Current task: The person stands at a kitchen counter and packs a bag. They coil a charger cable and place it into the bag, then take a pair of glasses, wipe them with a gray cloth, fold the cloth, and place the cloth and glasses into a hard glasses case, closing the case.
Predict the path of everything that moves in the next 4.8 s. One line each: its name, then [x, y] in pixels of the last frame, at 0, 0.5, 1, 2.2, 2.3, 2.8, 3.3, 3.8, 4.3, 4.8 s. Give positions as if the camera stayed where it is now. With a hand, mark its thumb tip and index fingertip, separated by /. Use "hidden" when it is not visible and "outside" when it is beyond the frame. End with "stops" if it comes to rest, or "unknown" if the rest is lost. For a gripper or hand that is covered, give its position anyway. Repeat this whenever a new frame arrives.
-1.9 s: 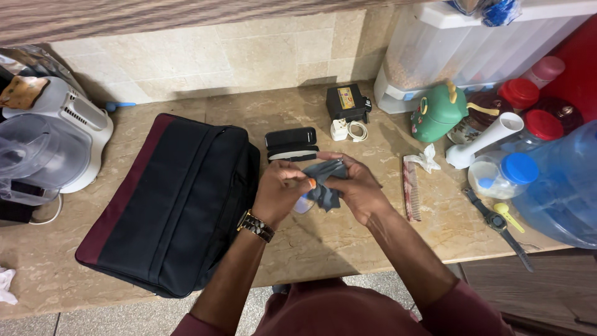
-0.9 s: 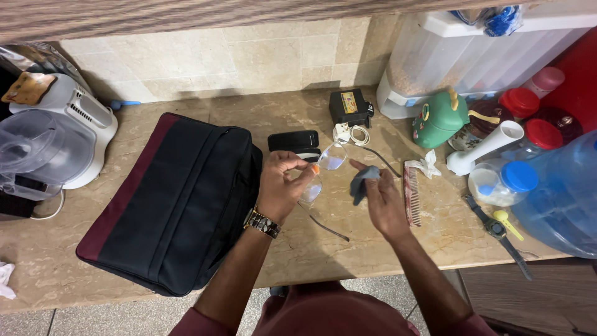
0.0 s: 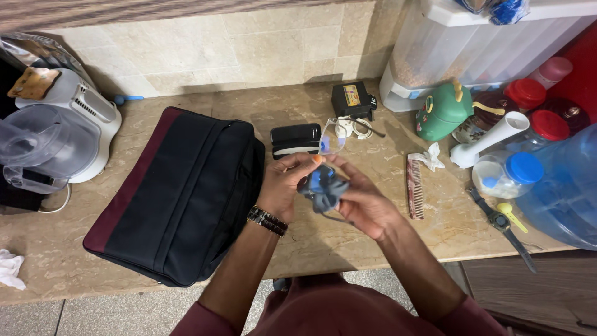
clear-framed eyeglasses: [325, 160] [321, 157] [313, 156] [313, 167] [313, 169] [326, 162] [327, 156] [328, 150] [329, 152] [321, 149]
gray cleaning cloth: [326, 189] [324, 192] [335, 181] [349, 180] [353, 184] [364, 190] [348, 189] [322, 183] stops
left hand: [316, 162]/[318, 161] [313, 166]/[317, 166] [306, 157]/[310, 154] [306, 170]/[309, 173] [308, 172]/[310, 172] [318, 165]/[323, 166] [318, 160]/[320, 158] [320, 160]/[321, 161] [316, 165]/[320, 164] [314, 164]/[316, 161]
right hand: [334, 191]/[326, 159] [327, 189]/[320, 163] [363, 172]/[331, 153] [369, 157]/[357, 164] [364, 158]/[354, 169] [377, 159]/[363, 164] [349, 184]/[343, 168] [332, 180]/[324, 173] [326, 178]/[319, 176] [330, 169]/[318, 168]

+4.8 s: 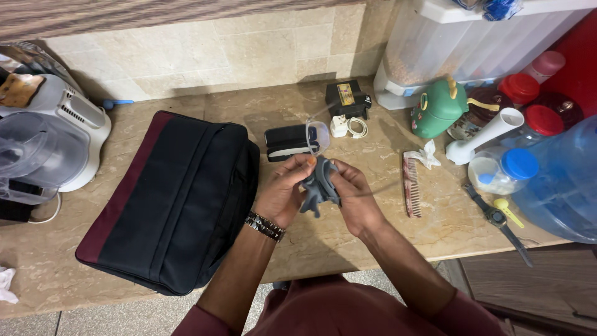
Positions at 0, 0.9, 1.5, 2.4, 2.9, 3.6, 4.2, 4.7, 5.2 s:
clear-framed eyeglasses: [317, 149] [318, 150] [312, 149] [318, 148] [312, 147] [308, 148] [314, 146] [307, 147] [305, 146]
gray cleaning cloth: [319, 185] [319, 182] [323, 171] [321, 182] [319, 189] [316, 187] [316, 180] [311, 183] [311, 187]
left hand: [310, 164]/[313, 161] [308, 160]/[312, 162] [304, 159]/[307, 160] [309, 157]/[312, 159] [303, 155]/[308, 157] [298, 157]/[305, 156] [301, 158]/[311, 156] [298, 157]/[309, 154] [293, 154]/[303, 152]
right hand: [326, 169]/[315, 168] [322, 185]/[315, 181] [322, 176]/[318, 169] [320, 180]/[313, 175] [320, 185]/[313, 180] [317, 186]/[310, 177] [317, 179]/[311, 170] [315, 174]/[309, 171] [315, 187]/[308, 186]

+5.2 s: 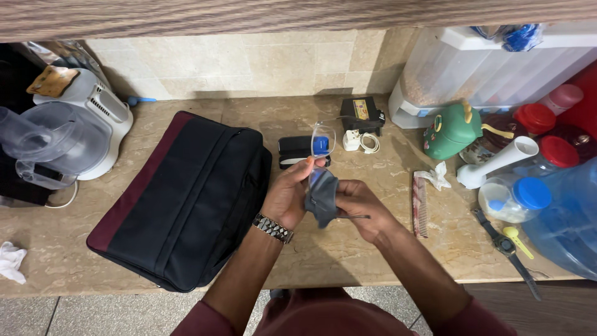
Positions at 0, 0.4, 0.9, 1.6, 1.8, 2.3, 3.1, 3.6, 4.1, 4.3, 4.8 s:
clear-framed eyeglasses: [320, 157] [329, 154] [323, 167] [324, 189] [324, 188] [331, 183] [328, 183] [336, 168] [304, 154] [290, 151] [282, 147]
gray cleaning cloth: [322, 197] [325, 185] [340, 201] [343, 171] [348, 174] [358, 168] [355, 175] [362, 158] [372, 170] [385, 176] [313, 195]
left hand: [307, 163]/[317, 163] [313, 165]/[324, 164] [311, 164]/[318, 169] [323, 177]/[330, 183] [324, 180]/[330, 184] [326, 178]/[330, 178] [319, 179]/[326, 181] [333, 172]/[329, 165] [302, 154]/[297, 152] [287, 151]/[288, 152] [281, 147]/[285, 151]
right hand: [325, 197]/[319, 196] [326, 180]/[321, 173] [343, 194]/[336, 190] [343, 178]/[337, 167] [351, 182]/[344, 170] [355, 166]/[352, 160] [359, 175]/[353, 170] [372, 167]/[368, 163] [381, 178]/[386, 176] [390, 180]/[392, 181] [324, 192]/[320, 188]

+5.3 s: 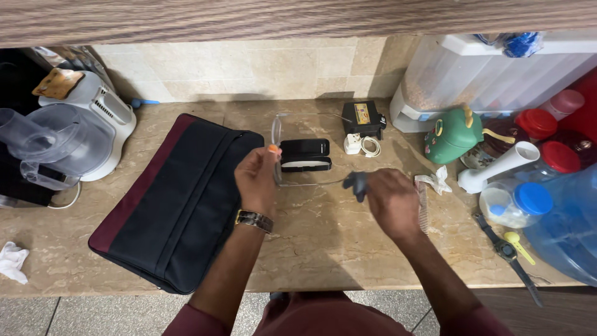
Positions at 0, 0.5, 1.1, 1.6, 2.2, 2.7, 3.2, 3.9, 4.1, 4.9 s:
clear-framed eyeglasses: [277, 150] [317, 169] [320, 175] [313, 177] hidden hidden hidden [334, 188] [331, 184] [321, 185]
gray cleaning cloth: [355, 184] [355, 185] [357, 181] [350, 195] [325, 197] [334, 189] [338, 188] [336, 186] [332, 184] [320, 206]
left hand: [274, 150]/[279, 155] [306, 174]/[315, 178] [308, 172]/[315, 175] [303, 166]/[308, 175] [307, 179]/[320, 180] [316, 178]/[328, 176] [311, 174]/[330, 183] [300, 188]/[301, 177] [304, 176]/[306, 168] [308, 197]/[303, 183]
right hand: [373, 188]/[370, 181] [365, 179]/[352, 175] [388, 187]/[365, 150] [375, 181]/[364, 171] [330, 179]/[310, 157] [340, 167]/[355, 154] [351, 159]/[346, 163] [352, 155]/[348, 156] [348, 157]/[345, 156] [335, 196]/[334, 155]

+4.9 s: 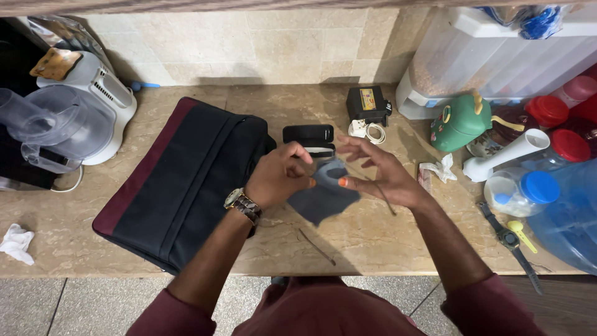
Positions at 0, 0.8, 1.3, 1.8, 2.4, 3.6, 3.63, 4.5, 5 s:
clear-framed eyeglasses: [325, 172] [319, 174] [315, 170] [315, 167] [317, 164] [312, 153] [312, 152] [312, 154] [312, 159]
gray cleaning cloth: [323, 193] [307, 191] [311, 191] [309, 182] [313, 181] [312, 169] [312, 169] [307, 166] [309, 173]
left hand: [311, 184]/[306, 170] [301, 184]/[305, 174] [304, 178]/[309, 165] [300, 177]/[308, 164] [299, 174]/[302, 167] [285, 161]/[287, 142] [285, 161]/[287, 142] [279, 154]/[281, 146] [280, 157]/[284, 147]
right hand: [339, 183]/[338, 141] [338, 190]/[321, 168] [330, 160]/[321, 157] [333, 154]/[321, 152] [337, 150]/[326, 145] [344, 141]/[338, 129] [344, 141]/[338, 129] [336, 171]/[341, 132] [330, 181]/[326, 152]

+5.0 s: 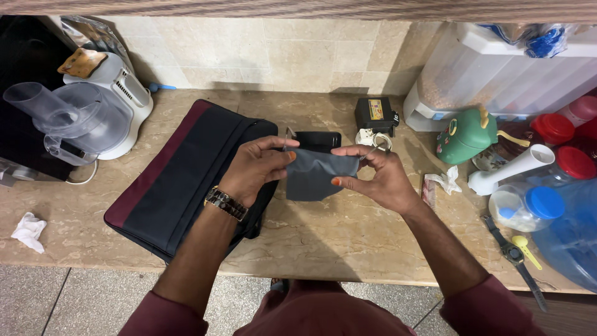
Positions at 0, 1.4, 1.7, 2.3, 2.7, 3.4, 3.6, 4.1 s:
clear-framed eyeglasses: [322, 161] [310, 160] [311, 165] [328, 166] [337, 169] [335, 169] [334, 174] [337, 193]
gray cleaning cloth: [318, 174] [313, 175] [309, 173] [328, 175] [337, 173] [335, 160] [336, 176] [338, 204]
left hand: [291, 157]/[294, 147] [303, 155]/[303, 152] [302, 168]/[304, 163] [319, 171]/[321, 166] [328, 169]/[330, 165] [338, 162]/[343, 165] [332, 167]/[339, 167] [333, 180]/[340, 183]
right hand: [338, 182]/[335, 154] [352, 168]/[361, 149] [334, 192]/[328, 179] [335, 182]/[334, 170] [334, 179]/[333, 167] [347, 186]/[347, 155] [335, 203]/[345, 161] [348, 181]/[342, 175]

